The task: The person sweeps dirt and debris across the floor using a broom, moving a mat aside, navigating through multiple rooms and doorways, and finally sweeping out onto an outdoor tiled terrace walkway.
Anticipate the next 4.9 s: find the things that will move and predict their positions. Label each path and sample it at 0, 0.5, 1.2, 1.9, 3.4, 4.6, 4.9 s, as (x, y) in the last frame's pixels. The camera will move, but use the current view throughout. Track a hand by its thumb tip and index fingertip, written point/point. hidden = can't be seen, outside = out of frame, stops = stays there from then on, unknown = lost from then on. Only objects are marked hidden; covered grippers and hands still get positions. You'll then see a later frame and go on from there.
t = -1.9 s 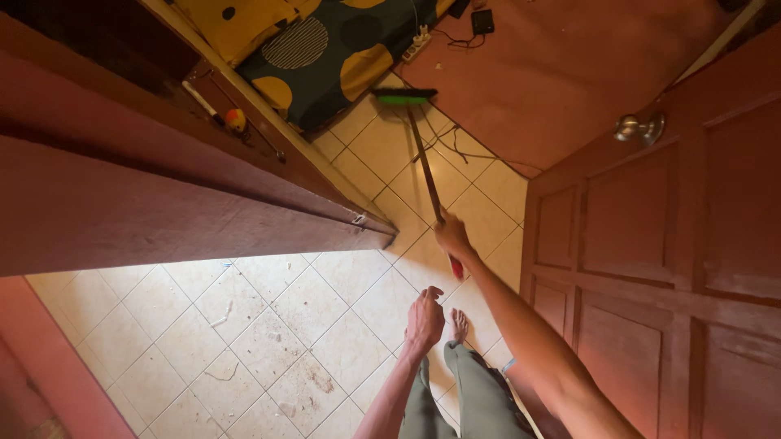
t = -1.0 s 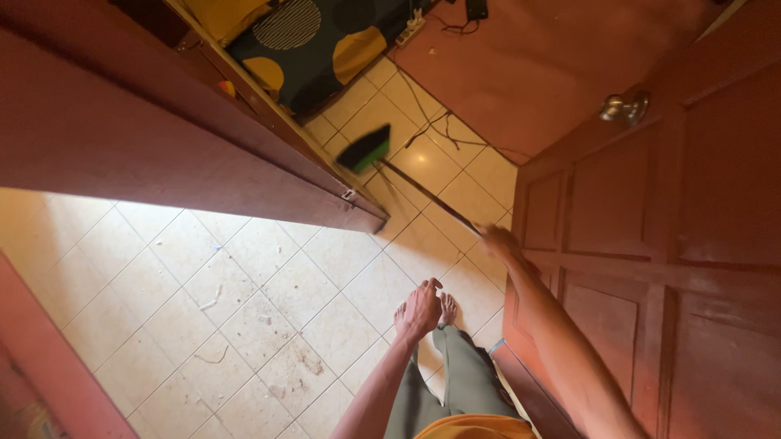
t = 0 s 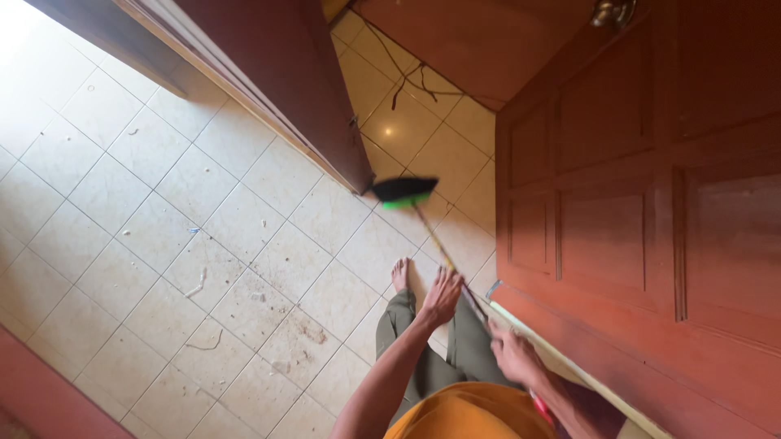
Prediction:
green-headed broom with long handle: (439, 249) (455, 285) (498, 363) (368, 367) (262, 358) (178, 256) (129, 224)
left hand: (449, 299)/(462, 278) (486, 318)/(472, 320) (538, 385)/(516, 388) (418, 370)/(409, 372) (352, 328)/(350, 341) (275, 233)/(272, 251) (222, 206)/(225, 225)
right hand: (495, 340)/(492, 317) (493, 387)/(489, 361) outside (456, 432)/(442, 430) outside (140, 296)/(178, 300) (125, 267)/(150, 271)

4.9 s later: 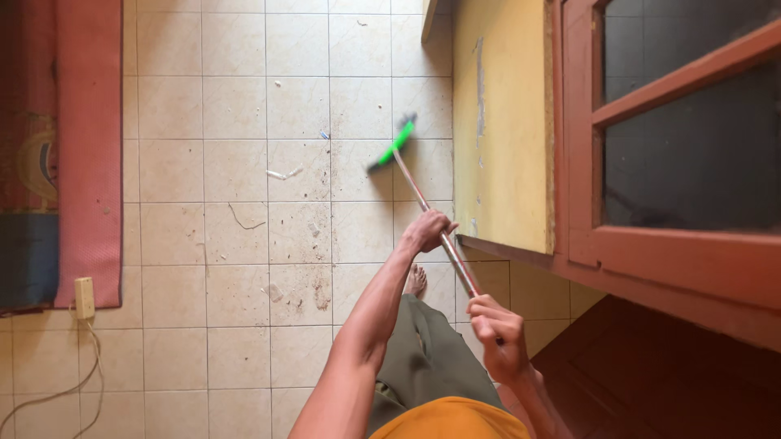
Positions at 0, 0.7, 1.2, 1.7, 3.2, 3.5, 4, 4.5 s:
green-headed broom with long handle: (422, 202) (423, 143) (348, 42) (252, 259) outside outside (222, 426) outside
left hand: (458, 228)/(441, 239) (475, 179)/(455, 190) (410, 74)/(405, 98) (299, 196)/(306, 225) (291, 408)/(308, 421) (285, 416)/(296, 420) (255, 348)/(276, 356) outside
right hand: (483, 321)/(488, 335) (517, 154)/(518, 186) (446, 51)/(457, 90) (259, 89)/(292, 111) (283, 433)/(289, 422) outside outside outside

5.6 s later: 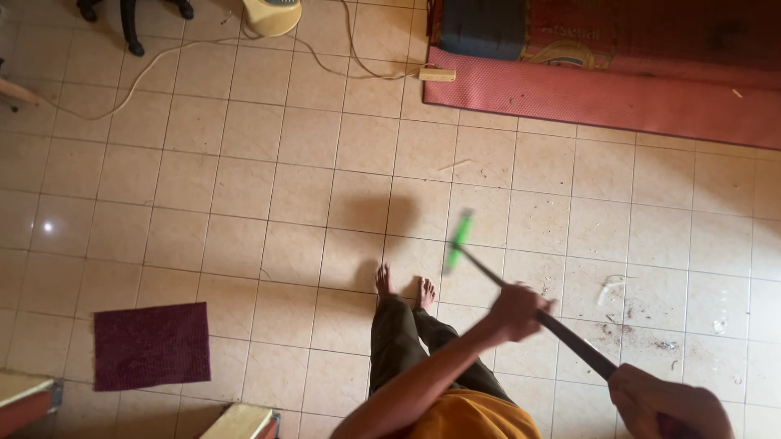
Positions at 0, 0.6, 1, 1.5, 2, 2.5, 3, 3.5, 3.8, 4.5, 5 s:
green-headed broom with long handle: (495, 279) (369, 176) (487, 170) (462, 124) (438, 52) (624, 93) (602, 37) (716, 27) outside outside outside
left hand: (550, 306)/(530, 323) (398, 205)/(390, 213) (503, 207)/(487, 221) (502, 180)/(480, 190) (455, 113)/(445, 123) (617, 155)/(587, 165) (607, 111)/(598, 112) (693, 103)/(663, 113) (713, 63)/(683, 74) (764, 31)/(728, 45) (710, 58)/(683, 65)
right hand: (617, 375)/(611, 388) (408, 252)/(429, 256) (464, 198)/(481, 211) (528, 168)/(530, 175) (470, 98)/(478, 100) (615, 97)/(634, 105) (731, 74)/(721, 77) outside outside outside outside

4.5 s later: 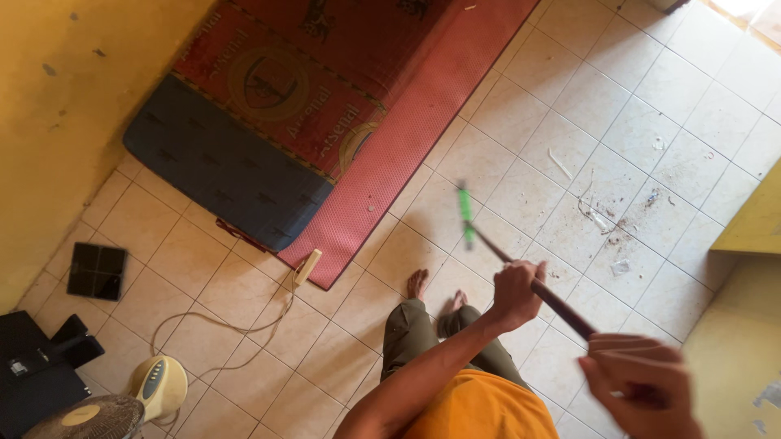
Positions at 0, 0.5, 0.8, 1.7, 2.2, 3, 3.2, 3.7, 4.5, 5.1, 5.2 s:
green-headed broom with long handle: (502, 255) (489, 229) (449, 216) (526, 130) (551, 130) (603, 81) (663, 85) (639, 4) outside outside outside
left hand: (545, 266)/(533, 287) (511, 242)/(499, 255) (495, 233)/(478, 251) (555, 161)/(541, 182) (566, 168)/(551, 184) (630, 124)/(613, 138) (650, 135)/(628, 149) (638, 80)/(629, 83) outside outside outside
right hand: (571, 356)/(612, 387) (492, 312)/(509, 318) (529, 309)/(553, 334) (583, 202)/(613, 212) (607, 187)/(626, 190) (728, 103)/(764, 124) (678, 112)/(723, 123) outside outside outside outside

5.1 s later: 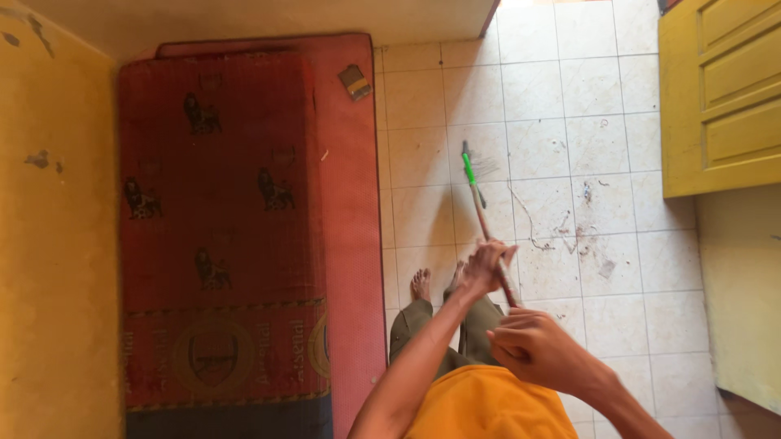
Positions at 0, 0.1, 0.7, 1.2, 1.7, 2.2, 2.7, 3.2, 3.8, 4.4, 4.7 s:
green-headed broom with long handle: (484, 229) (482, 224) (424, 165) (471, 58) (377, 69) outside outside outside outside outside outside
left hand: (515, 247)/(505, 263) (520, 239)/(510, 258) (461, 186)/(458, 200) (518, 85)/(507, 110) (420, 103)/(416, 115) (451, 15)/(443, 39) outside/(466, 7) outside outside outside outside
right hand: (493, 345)/(522, 351) (512, 332)/(556, 343) (488, 201)/(518, 208) (548, 74)/(576, 76) (446, 58)/(467, 64) outside outside outside outside outside outside

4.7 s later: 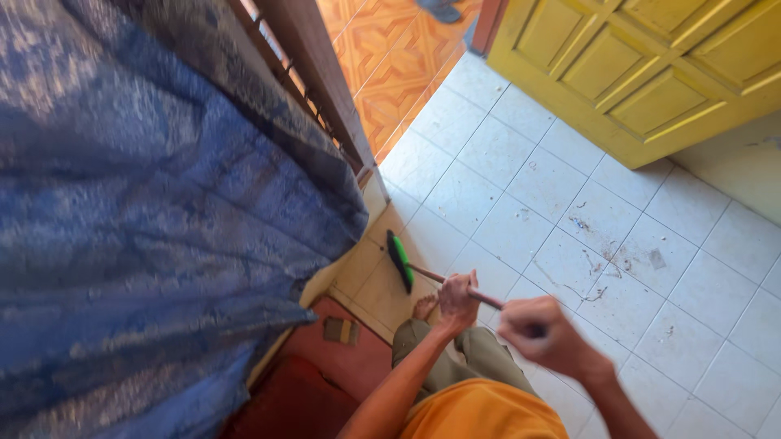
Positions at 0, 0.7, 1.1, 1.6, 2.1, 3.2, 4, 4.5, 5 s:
green-headed broom with long handle: (437, 278) (550, 349) outside (516, 313) (604, 427) outside outside outside outside
left hand: (477, 269)/(473, 289) (603, 409)/(591, 408) outside (496, 356)/(506, 349) outside outside outside outside outside
right hand: (503, 326)/(528, 333) outside outside outside outside outside outside outside outside

